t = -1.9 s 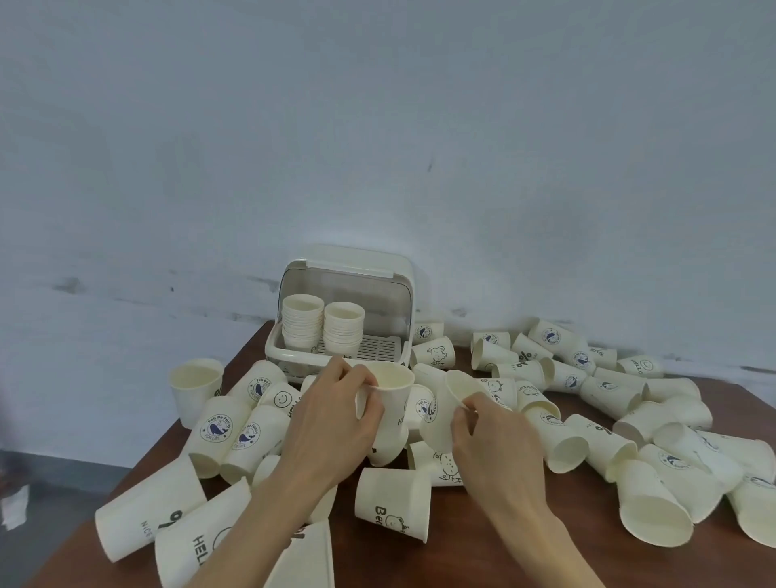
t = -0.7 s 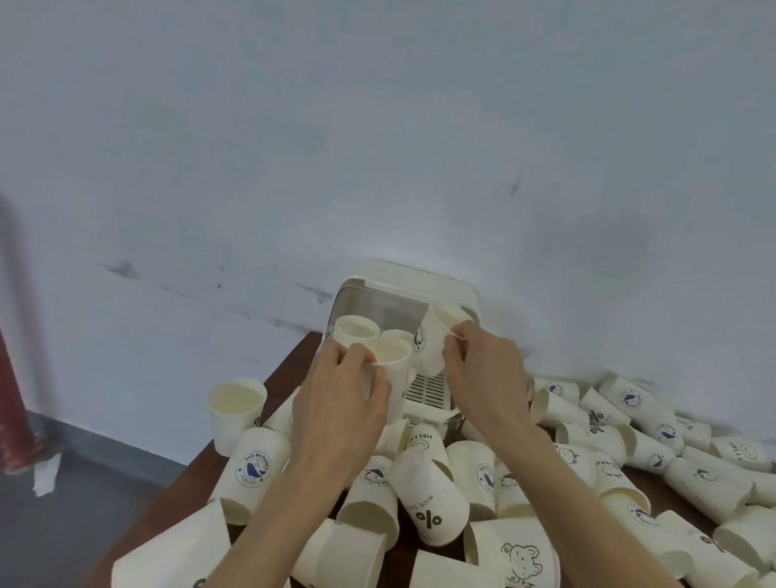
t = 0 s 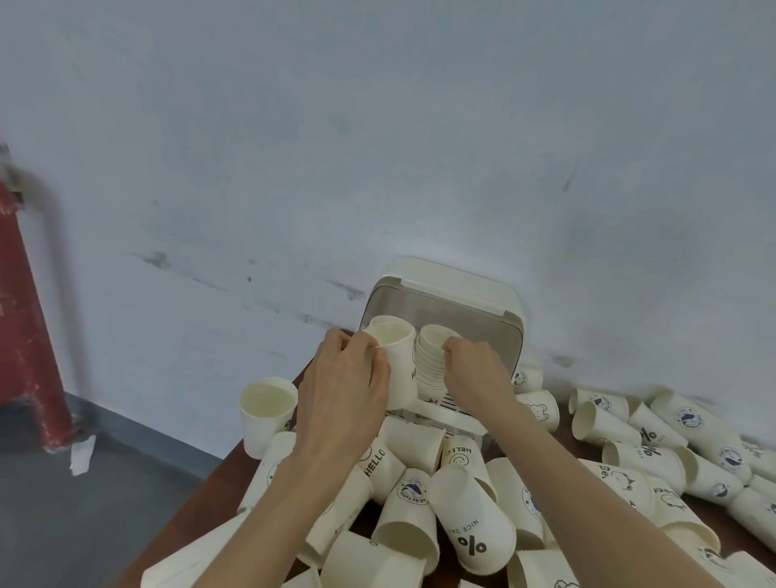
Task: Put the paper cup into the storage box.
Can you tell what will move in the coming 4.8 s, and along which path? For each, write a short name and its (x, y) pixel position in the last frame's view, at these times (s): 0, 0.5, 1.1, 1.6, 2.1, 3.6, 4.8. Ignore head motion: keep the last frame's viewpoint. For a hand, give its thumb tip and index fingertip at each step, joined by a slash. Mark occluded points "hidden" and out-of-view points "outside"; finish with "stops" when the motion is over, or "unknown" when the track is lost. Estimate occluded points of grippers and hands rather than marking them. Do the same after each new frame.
white paper cup with black print: (395, 360) (392, 294) (399, 314) (404, 329) hidden hidden hidden
left hand: (376, 343)/(375, 349) (381, 293)/(380, 303) (388, 309)/(383, 320) (388, 333)/(389, 334) (450, 374)/(444, 349) (684, 580)/(685, 525) outside
right hand: (458, 354)/(448, 355) (460, 384)/(448, 350) (462, 383)/(455, 347) (481, 395)/(472, 359) (503, 383)/(493, 358) outside/(724, 572) outside

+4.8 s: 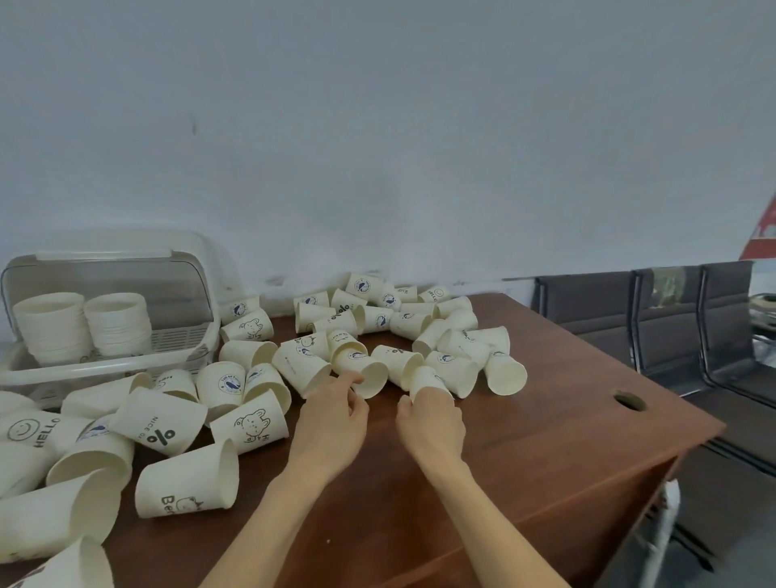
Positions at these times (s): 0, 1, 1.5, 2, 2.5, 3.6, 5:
white paper cup with blue logo: (360, 371) (363, 369) (363, 368) (345, 376) (291, 373) (53, 346) outside
white paper cup with small logo: (427, 382) (436, 360) (421, 361) (392, 356) (331, 360) (115, 326) (58, 301)
left hand: (358, 393)/(368, 373) (365, 389)/(369, 372) (356, 393)/(353, 378) (333, 376)/(332, 372) (269, 356)/(272, 361) (11, 342)/(24, 353) outside
right hand: (412, 394)/(414, 409) (431, 377)/(427, 383) (427, 369)/(426, 363) (402, 365)/(403, 358) (358, 347)/(355, 344) (184, 304)/(178, 310) (134, 312)/(128, 313)

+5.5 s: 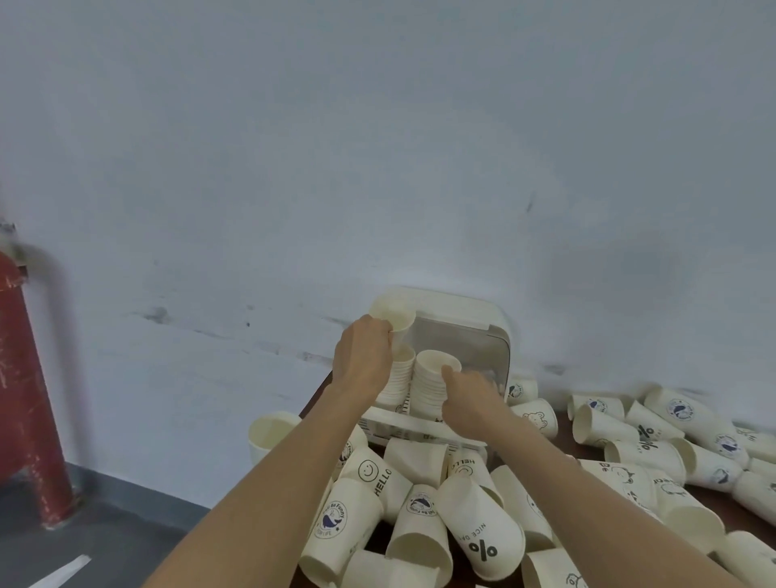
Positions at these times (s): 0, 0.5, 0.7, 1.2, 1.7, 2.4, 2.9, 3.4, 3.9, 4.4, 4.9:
white paper cup with blue logo: (393, 321) (403, 342) (397, 352) hidden hidden hidden hidden hidden hidden hidden hidden
white paper cup with percent sign: outside outside outside outside outside outside outside outside outside (542, 571) (644, 574)
left hand: (379, 329)/(382, 346) (369, 348)/(383, 342) (375, 363)/(381, 365) (412, 370)/(407, 330) (494, 459)/(479, 397) (502, 577)/(491, 486) outside/(497, 530) outside/(343, 537) outside/(378, 552) outside/(526, 533) outside/(663, 544)
right hand: (457, 399)/(449, 386) (452, 405)/(444, 374) (451, 411)/(444, 368) (475, 404)/(470, 338) (559, 488)/(544, 419) outside/(581, 538) outside outside outside outside outside

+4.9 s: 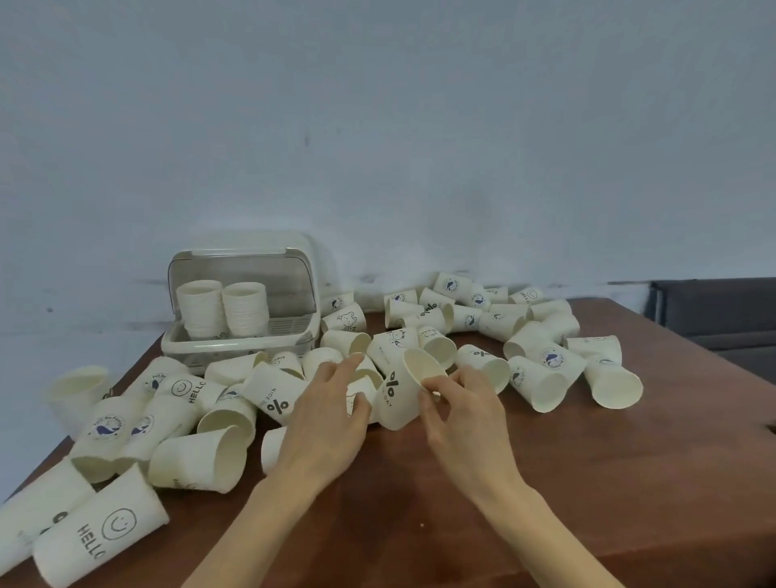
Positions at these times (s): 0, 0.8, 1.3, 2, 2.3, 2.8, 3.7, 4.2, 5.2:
white paper cup with percent sign: (406, 388) (479, 363) (470, 367) (431, 371) (401, 360) (313, 330) (244, 269) (242, 290) hidden
white printed paper cup: (387, 354) (404, 354) (414, 354) (380, 327) (338, 320) (236, 311) (152, 313) (158, 260) (200, 284)
left hand: (361, 391)/(364, 348) (418, 354)/(422, 348) (408, 367)/(404, 351) (370, 327)/(365, 326) (322, 320)/(319, 326) (219, 313)/(218, 319) (124, 313)/(135, 325) (131, 260)/(143, 276) (167, 298)/(184, 294)
right hand: (421, 390)/(418, 390) (496, 369)/(490, 365) (485, 373)/(480, 369) (447, 380)/(444, 372) (412, 368)/(410, 361) (323, 335)/(324, 332) (257, 260)/(253, 262) (264, 289)/(255, 298) (264, 299)/(259, 291)

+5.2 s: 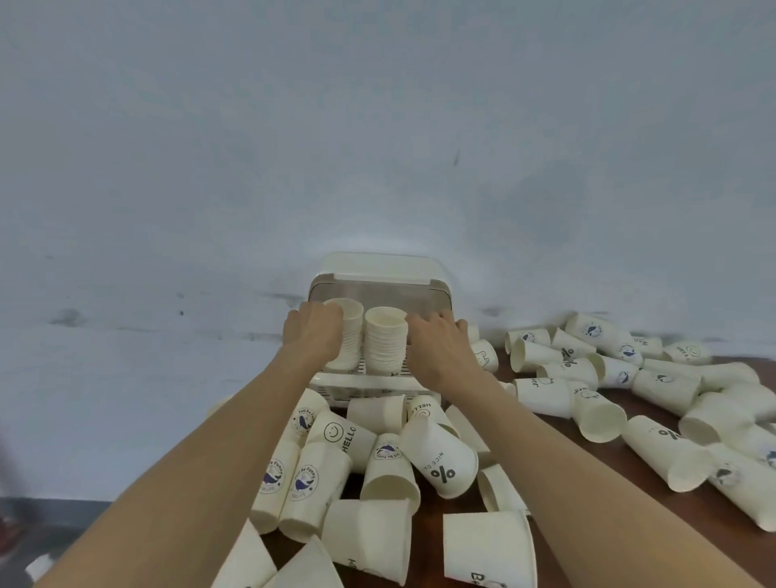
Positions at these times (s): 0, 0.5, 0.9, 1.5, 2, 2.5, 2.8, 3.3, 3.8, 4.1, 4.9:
stack of white paper cups: (346, 339) (346, 334) (346, 333) (352, 320) (355, 322) (352, 316) (347, 320) stops
stack of white paper cups: (386, 341) (382, 339) (384, 340) (383, 331) (385, 329) (385, 326) stops
left hand: (316, 329)/(330, 324) (332, 337)/(333, 327) (337, 347)/(336, 317) (340, 322)/(339, 294) (338, 321)/(339, 290) (344, 328)/(333, 281) (368, 341)/(360, 301) (455, 372)/(443, 314) (565, 411)/(554, 345) (550, 420)/(540, 365) (618, 462)/(609, 413)
right hand: (424, 343)/(414, 332) (412, 345)/(399, 318) (399, 343)/(399, 328) (393, 323)/(395, 304) (396, 318)/(398, 302) (402, 328)/(403, 294) (407, 334)/(405, 320) (485, 379)/(480, 350) (570, 425)/(561, 382) (604, 443)/(586, 401) (687, 473)/(690, 480)

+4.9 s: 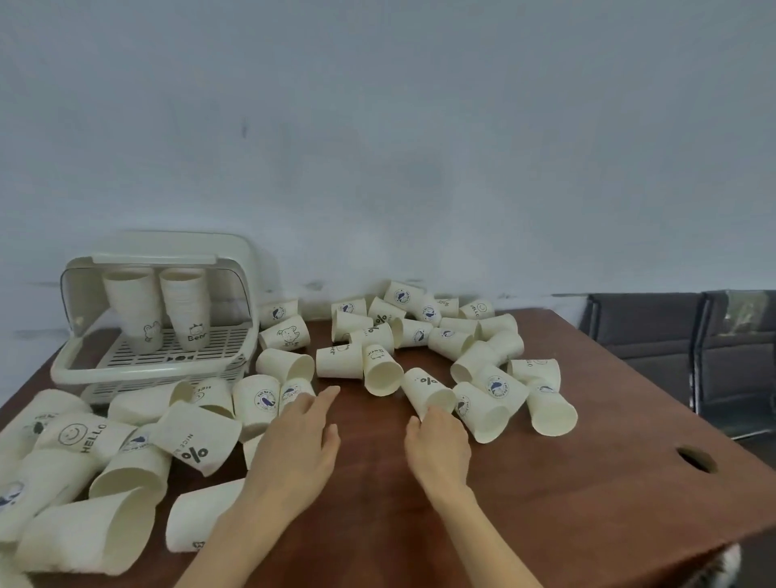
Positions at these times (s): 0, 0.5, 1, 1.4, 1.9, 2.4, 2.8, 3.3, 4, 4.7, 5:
white paper cup with percent sign: (429, 393) (427, 388) (428, 382) (425, 382) (422, 379) (291, 327) (204, 312) (183, 345) (178, 344) (155, 342) (155, 342)
white paper cup with black drawing: (381, 369) (381, 369) (381, 367) (380, 357) (333, 356) (205, 359) (114, 351) (76, 325) (105, 346) (91, 345) (91, 345)
left hand: (337, 415)/(340, 374) (352, 408)/(358, 372) (360, 378)/(369, 369) (366, 373)/(368, 364) (324, 361)/(325, 362) (189, 375)/(191, 369) (101, 351)/(106, 350) (59, 328)/(68, 332) (90, 341)/(98, 348) (82, 357)/(83, 335) (54, 377)/(62, 347)
right hand: (418, 412)/(425, 416) (419, 406)/(421, 401) (424, 395)/(424, 391) (422, 396)/(421, 392) (416, 398)/(418, 393) (289, 348)/(293, 341) (207, 323)/(201, 317) (185, 342)/(185, 348) (189, 352)/(185, 354) (179, 340)/(175, 325) (182, 360)/(186, 336)

